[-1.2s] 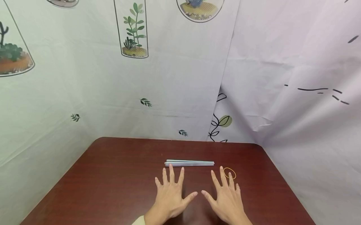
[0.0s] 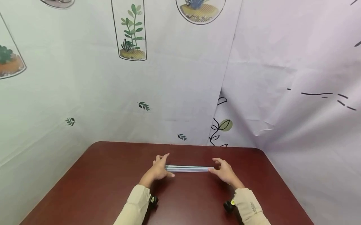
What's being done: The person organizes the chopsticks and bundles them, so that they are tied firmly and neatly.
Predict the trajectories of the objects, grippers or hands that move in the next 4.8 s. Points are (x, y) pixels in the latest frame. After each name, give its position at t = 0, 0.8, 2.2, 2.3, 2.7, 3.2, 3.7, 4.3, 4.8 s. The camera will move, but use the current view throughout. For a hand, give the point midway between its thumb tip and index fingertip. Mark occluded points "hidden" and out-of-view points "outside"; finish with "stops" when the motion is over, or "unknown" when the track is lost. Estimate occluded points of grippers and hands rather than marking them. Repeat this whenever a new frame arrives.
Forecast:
bundle of pastel chopsticks: (190, 169) (191, 171) (192, 169) (193, 168) (196, 168) (197, 169) (196, 167) (195, 163) (195, 162)
left hand: (170, 166) (169, 174) (170, 173) (171, 172) (175, 175) (177, 174) (176, 171) (177, 167) (177, 167)
right hand: (209, 167) (208, 175) (210, 174) (209, 174) (212, 174) (212, 175) (211, 173) (203, 162) (203, 163)

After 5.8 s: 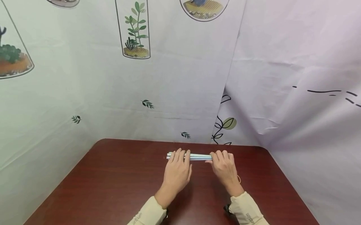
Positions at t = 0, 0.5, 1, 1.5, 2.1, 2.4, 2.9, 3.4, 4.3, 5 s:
bundle of pastel chopsticks: (198, 157) (196, 156) (199, 156) (199, 157) (195, 152) (195, 153) (192, 152) (191, 151) (193, 154) (192, 154)
yellow rubber band: (238, 179) (238, 179) (238, 179) (238, 179) (238, 179) (233, 178) (225, 174) (236, 163) (202, 155) (205, 163)
left hand: (187, 159) (180, 155) (180, 155) (186, 158) (175, 154) (176, 154) (174, 154) (172, 154) (176, 156) (174, 157)
right hand: (208, 159) (206, 157) (209, 157) (210, 156) (234, 155) (230, 183) (227, 170) (231, 159) (198, 160) (202, 165)

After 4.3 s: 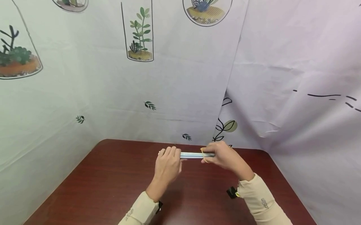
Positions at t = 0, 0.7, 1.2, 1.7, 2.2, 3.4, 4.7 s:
yellow rubber band: (203, 155) (206, 162) (218, 156) (212, 159) (209, 156) (220, 160) hidden
right hand: (199, 161) (203, 165) (221, 153) (216, 151) (205, 156) (226, 157) (203, 158)

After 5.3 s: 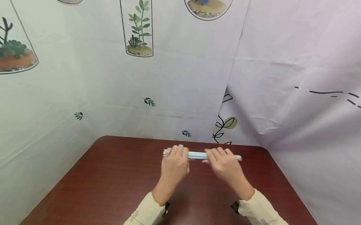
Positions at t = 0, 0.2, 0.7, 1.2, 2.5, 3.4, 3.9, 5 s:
bundle of pastel chopsticks: (202, 156) (204, 157) (205, 156) (202, 152) (203, 156) (202, 160) (202, 161) (196, 148)
yellow rubber band: hidden hidden (204, 156) (201, 152) (202, 156) (203, 160) (202, 161) (196, 148)
right hand: (203, 156) (201, 156) (201, 155) (212, 152) (213, 160) (216, 163) (216, 164) (208, 151)

